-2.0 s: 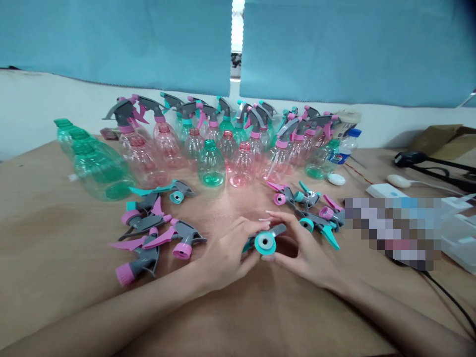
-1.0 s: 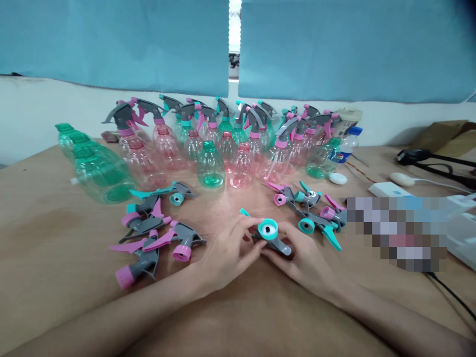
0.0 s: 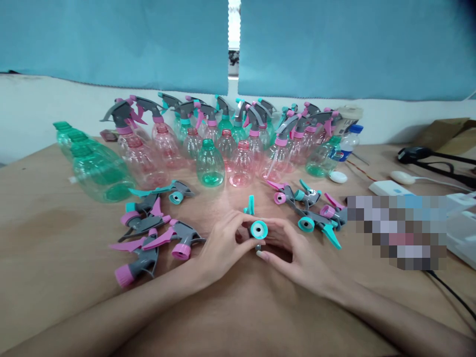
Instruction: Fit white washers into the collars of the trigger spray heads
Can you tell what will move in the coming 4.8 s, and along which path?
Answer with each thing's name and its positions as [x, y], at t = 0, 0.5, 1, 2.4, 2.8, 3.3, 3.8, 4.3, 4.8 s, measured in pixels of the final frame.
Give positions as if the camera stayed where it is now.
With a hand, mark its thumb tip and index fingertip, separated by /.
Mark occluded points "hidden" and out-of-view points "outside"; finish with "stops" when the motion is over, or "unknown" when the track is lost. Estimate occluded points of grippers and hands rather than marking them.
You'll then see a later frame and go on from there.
teal and grey trigger spray head: [257, 229] [257, 230] [259, 232] [269, 243] [271, 247] [268, 243] stops
small white washer: [259, 230] [261, 232] [264, 234] [273, 247] [275, 251] [272, 245] [271, 245] [272, 248] hidden
left hand: [262, 241]/[261, 225] [263, 241]/[263, 228] [262, 242]/[268, 226] [266, 251]/[272, 245] [265, 252]/[272, 248] [268, 251]/[273, 243] [267, 251]/[273, 241] [267, 251]/[272, 243] [271, 253]/[274, 244]
right hand: [264, 255]/[259, 224] [262, 254]/[263, 232] [262, 250]/[261, 232] [268, 255]/[274, 253] [269, 257]/[276, 253] [268, 252]/[278, 253] [267, 253]/[266, 244] [267, 256]/[268, 249] [278, 250]/[278, 259]

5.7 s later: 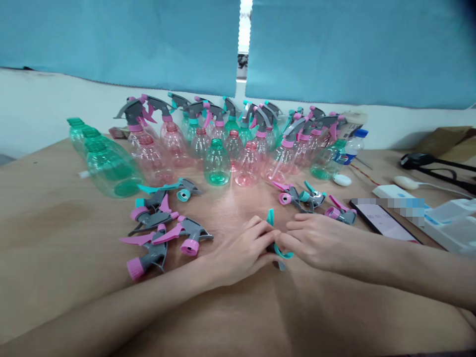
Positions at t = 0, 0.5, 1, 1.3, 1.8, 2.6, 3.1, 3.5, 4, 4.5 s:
teal and grey trigger spray head: [277, 245] [271, 240] [269, 239] [268, 237] [264, 231] [267, 234] stops
small white washer: hidden [295, 245] [284, 225] [280, 207] [274, 233] stops
left hand: [282, 260]/[276, 248] [280, 257]/[277, 240] [275, 254]/[278, 239] [273, 249]/[278, 234] [269, 241]/[275, 225] [268, 245]/[279, 225] [269, 244]/[277, 229] [270, 243]/[278, 228] stops
right hand: [283, 243]/[287, 253] [307, 240]/[304, 252] [288, 230]/[289, 233] [283, 208]/[279, 209] [272, 237]/[271, 233] [282, 238]/[277, 238] [280, 241]/[274, 234] [282, 239]/[285, 237] [280, 241]/[275, 243] [285, 235]/[281, 241]

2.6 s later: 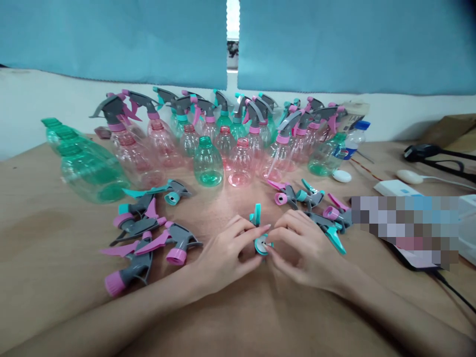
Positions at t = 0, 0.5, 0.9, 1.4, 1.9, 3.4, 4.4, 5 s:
teal and grey trigger spray head: [260, 239] [262, 239] [265, 237] [263, 237] [263, 238] [264, 238] [311, 202] [303, 201]
left hand: [261, 253]/[273, 231] [262, 252]/[270, 235] [263, 251]/[271, 233] [263, 252]/[271, 233] [266, 253]/[271, 236] [267, 251]/[272, 235] [319, 223]/[311, 212] [147, 263]/[164, 251]
right hand: [274, 246]/[270, 247] [273, 250]/[267, 241] [276, 247]/[278, 244] [273, 250]/[267, 251] [278, 243]/[274, 249] [277, 238]/[273, 243] [336, 183]/[330, 177] [274, 235]/[267, 235]

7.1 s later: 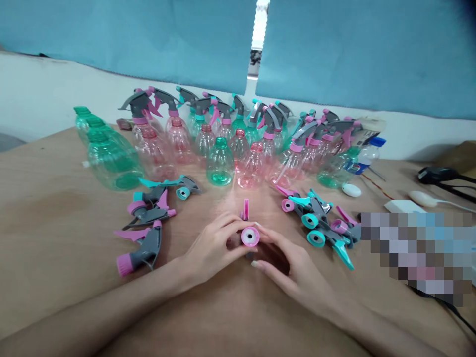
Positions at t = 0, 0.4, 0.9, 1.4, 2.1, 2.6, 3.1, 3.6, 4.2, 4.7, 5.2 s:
pink and grey trigger spray head: [250, 236] [247, 238] [248, 244] [251, 245] [257, 251] [254, 250] [253, 248] [252, 249] [248, 239] [252, 249] [251, 248]
small white washer: [250, 236] [250, 240] [253, 246] [255, 247] [261, 257] [263, 258] [259, 250] [261, 249] [271, 233] [258, 251] [257, 249]
left hand: [254, 245]/[256, 228] [250, 246]/[257, 231] [253, 251]/[263, 237] [256, 254]/[269, 234] [259, 264]/[264, 259] [260, 265]/[268, 252] [259, 259]/[268, 247] [260, 257]/[268, 245] [253, 248]/[260, 234] [258, 258]/[267, 241] [259, 255]/[266, 240]
right hand: [260, 264]/[254, 230] [258, 270]/[254, 244] [259, 270]/[252, 247] [262, 264]/[256, 247] [256, 274]/[257, 261] [256, 271]/[268, 274] [259, 261]/[272, 264] [261, 253]/[271, 263] [273, 234]/[274, 241] [264, 252]/[268, 263] [267, 252]/[266, 253]

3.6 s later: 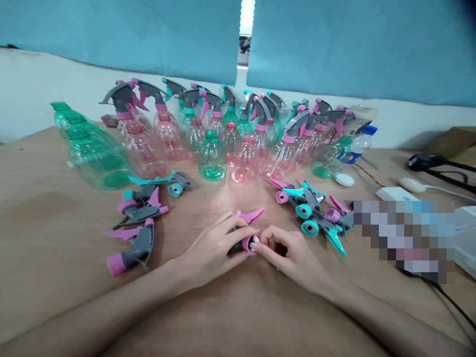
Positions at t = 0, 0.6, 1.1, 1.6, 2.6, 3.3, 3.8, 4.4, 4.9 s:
pink and grey trigger spray head: [246, 242] [242, 233] [246, 242] [245, 241] [246, 243] [249, 240] [247, 237] [245, 234] [237, 215]
small white washer: [255, 242] [265, 226] [252, 244] [250, 242] [251, 247] [252, 242] [249, 239] [249, 237] [241, 216]
left hand: [254, 250]/[261, 237] [247, 241]/[253, 227] [252, 250]/[261, 234] [253, 248]/[259, 233] [252, 248]/[255, 245] [255, 249]/[262, 233] [253, 247]/[259, 231] [252, 243]/[259, 224] [243, 224]/[247, 208]
right hand: [255, 245]/[265, 255] [267, 227]/[267, 234] [257, 245]/[262, 255] [261, 245]/[260, 245] [257, 250]/[253, 248] [262, 242]/[258, 243] [252, 264]/[250, 250] [255, 251]/[249, 238] [271, 252]/[260, 235]

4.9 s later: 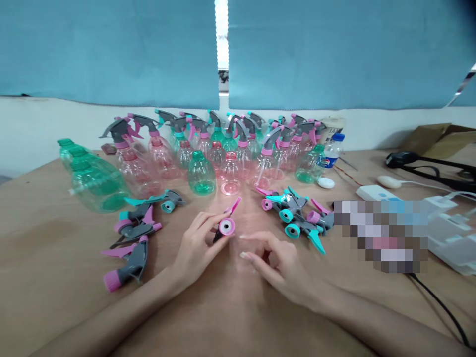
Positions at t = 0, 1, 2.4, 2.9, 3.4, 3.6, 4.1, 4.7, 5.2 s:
pink and grey trigger spray head: [225, 226] [307, 212] [308, 217] stops
pink and grey trigger spray head: [129, 268] [129, 268] [121, 265] [232, 250] [240, 249] [236, 248] [242, 245] [243, 247] [237, 246]
small white washer: [227, 226] [308, 221] hidden hidden hidden hidden hidden hidden hidden
left hand: [229, 233]/[231, 218] [301, 238]/[306, 213] [121, 276]/[135, 253] [226, 252]/[234, 257] [238, 261]/[251, 241] [241, 261]/[252, 246] [243, 262]/[243, 231] [246, 261]/[250, 244] [243, 257]/[246, 240]
right hand: [249, 255]/[242, 242] [245, 301]/[241, 272] [250, 250]/[254, 256] [238, 267]/[239, 252] [240, 262]/[242, 257] [238, 264]/[245, 270] [246, 241]/[243, 250] [254, 234]/[252, 244] [243, 263]/[243, 252]

